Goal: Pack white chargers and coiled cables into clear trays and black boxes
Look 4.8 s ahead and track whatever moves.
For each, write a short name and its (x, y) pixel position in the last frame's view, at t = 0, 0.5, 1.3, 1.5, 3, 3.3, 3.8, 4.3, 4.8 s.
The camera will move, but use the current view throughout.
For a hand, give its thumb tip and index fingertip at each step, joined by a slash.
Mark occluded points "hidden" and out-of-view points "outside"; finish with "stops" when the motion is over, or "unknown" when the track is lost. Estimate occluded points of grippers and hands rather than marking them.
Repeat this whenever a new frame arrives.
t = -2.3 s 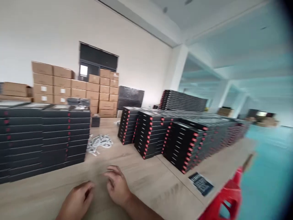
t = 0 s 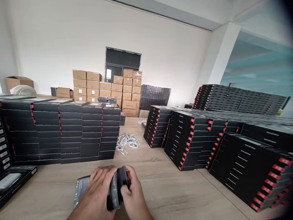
black charger box: (101, 189) (90, 188) (58, 204) stops
clear tray with white charger: hidden (114, 176) (119, 198) (119, 209) stops
coiled white cable: hidden hidden hidden (131, 147) (118, 177) (117, 179) (114, 180) (113, 180) (119, 183)
left hand: (107, 197)/(120, 169) (100, 190)/(108, 160) (125, 211)/(130, 194) (123, 202)/(126, 180) (121, 179)/(121, 177) (120, 179)/(120, 179) (116, 174)/(115, 183) (113, 176)/(113, 181) (120, 178)/(122, 185)
right hand: (125, 186)/(121, 171) (127, 170)/(128, 174) (125, 147)/(126, 146) (131, 144)/(131, 144) (129, 166)/(128, 168) (133, 162)/(131, 165) (124, 180)/(121, 188) (123, 175)/(117, 178) (127, 170)/(122, 172)

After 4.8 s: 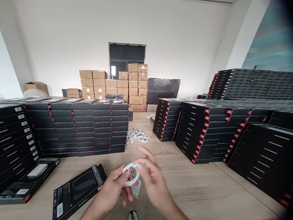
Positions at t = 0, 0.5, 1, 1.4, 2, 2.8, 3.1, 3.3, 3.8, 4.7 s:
clear tray with white charger: (135, 200) (135, 200) (135, 200) (135, 200) (135, 200) (135, 200) (135, 200) (135, 200) (133, 168) (127, 163)
coiled white cable: (131, 174) (124, 165) (132, 183) (130, 178) (131, 174) (133, 175) (151, 172) (155, 173) (146, 166) (131, 176)
left hand: (132, 170)/(134, 176) (125, 162)/(126, 168) (133, 175)/(134, 185) (131, 173)/(131, 183) (130, 173)/(132, 177) (137, 175)/(136, 181) (129, 179)/(129, 179) (122, 198)/(124, 191) (129, 173)/(126, 165) (131, 171)/(129, 166)
right hand: (138, 163)/(133, 164) (159, 149)/(156, 150) (143, 174)/(141, 179) (135, 170)/(134, 177) (133, 166)/(132, 173) (135, 163)/(132, 162) (155, 151)/(148, 163) (158, 148)/(153, 164) (149, 152)/(144, 153) (135, 169)/(132, 160)

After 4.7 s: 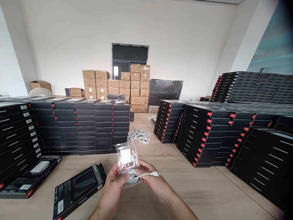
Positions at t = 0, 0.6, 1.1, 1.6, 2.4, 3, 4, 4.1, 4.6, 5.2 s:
black charger box: (79, 189) (79, 189) (79, 189) (79, 189) (79, 189) (79, 189) (79, 189) (79, 189) (81, 187) (100, 176)
clear tray with white charger: (128, 164) (122, 176) (118, 171) (125, 178) (122, 179) (117, 168) (119, 175) (122, 180) (135, 167) (132, 156)
coiled white cable: (132, 177) (125, 188) (123, 182) (129, 191) (126, 193) (123, 179) (121, 189) (122, 195) (130, 174) (123, 158)
left hand: (132, 172)/(130, 167) (124, 172)/(125, 161) (121, 166)/(116, 151) (129, 173)/(127, 159) (126, 175)/(127, 164) (120, 164)/(113, 149) (119, 171)/(121, 160) (123, 177)/(127, 165) (102, 179)/(100, 166) (115, 178)/(115, 152)
right hand: (136, 170)/(132, 161) (130, 180)/(125, 169) (141, 160)/(138, 161) (137, 167)/(130, 162) (132, 171)/(126, 169) (130, 168)/(127, 166) (140, 159)/(137, 153) (141, 158)/(138, 151) (147, 160)/(148, 154) (143, 159)/(147, 148)

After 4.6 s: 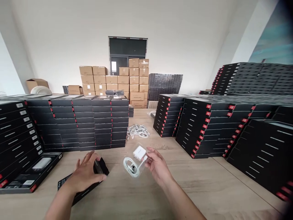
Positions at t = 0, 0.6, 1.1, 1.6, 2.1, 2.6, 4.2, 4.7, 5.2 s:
black charger box: (84, 180) (102, 170) (109, 168) (134, 171) (132, 171) (133, 175) (40, 165) (43, 162) hidden
clear tray with white charger: (136, 160) (132, 150) (129, 156) (138, 152) (132, 170) (133, 177) hidden hidden hidden
coiled white cable: (131, 167) (124, 152) (120, 162) (144, 158) (139, 171) (140, 176) hidden hidden hidden
left hand: (104, 172)/(102, 160) (117, 171)/(116, 147) (120, 177)/(121, 147) (139, 181)/(123, 147) (124, 163)/(122, 152) (122, 165)/(124, 161) (35, 180)/(55, 157) (24, 183)/(52, 170) (123, 171)/(125, 165)
right hand: (147, 153)/(148, 148) (143, 152)/(147, 142) (146, 152)/(138, 149) (150, 149)/(146, 147) (145, 155)/(145, 152) (142, 164)/(140, 160) (137, 159)/(132, 158) (137, 159)/(132, 159) (140, 167)/(133, 162)

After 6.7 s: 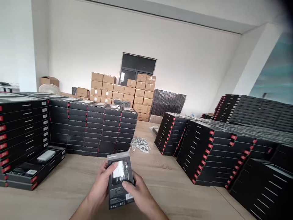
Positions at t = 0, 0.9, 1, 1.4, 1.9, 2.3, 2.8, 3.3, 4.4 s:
black charger box: (120, 180) (120, 183) (121, 183) (119, 182) (116, 180) (89, 187) (85, 187) stops
clear tray with white charger: (119, 172) hidden hidden hidden (134, 180) (139, 178) (140, 207) stops
coiled white cable: hidden hidden hidden hidden hidden hidden hidden (144, 149) (164, 169)
left hand: (118, 162)/(118, 157) (123, 195)/(138, 172) (124, 196)/(139, 173) (121, 192)/(134, 169) (124, 185)/(132, 164) (103, 181)/(108, 158) (126, 197)/(125, 201) (131, 217)/(130, 199) (123, 218)/(133, 209)
right hand: (125, 182)/(123, 169) (134, 193)/(129, 178) (137, 192)/(131, 178) (145, 185)/(142, 166) (134, 176)/(131, 178) (151, 167)/(148, 172) (148, 162)/(147, 160) (144, 151)/(145, 148) (168, 165)/(167, 168)

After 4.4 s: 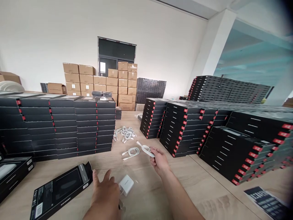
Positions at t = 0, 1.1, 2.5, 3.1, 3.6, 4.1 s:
coiled white cable: (147, 150) (132, 153) (119, 170) stops
left hand: (109, 206)/(119, 195) outside/(120, 213) (121, 171)/(126, 168) (117, 166)/(119, 168) (119, 170)/(123, 170) (118, 174)/(119, 179)
right hand: (150, 146)/(150, 149) (134, 152)/(132, 152) (126, 156)/(124, 163) (131, 153)/(129, 156) (128, 160)/(124, 161) (121, 162)/(122, 169)

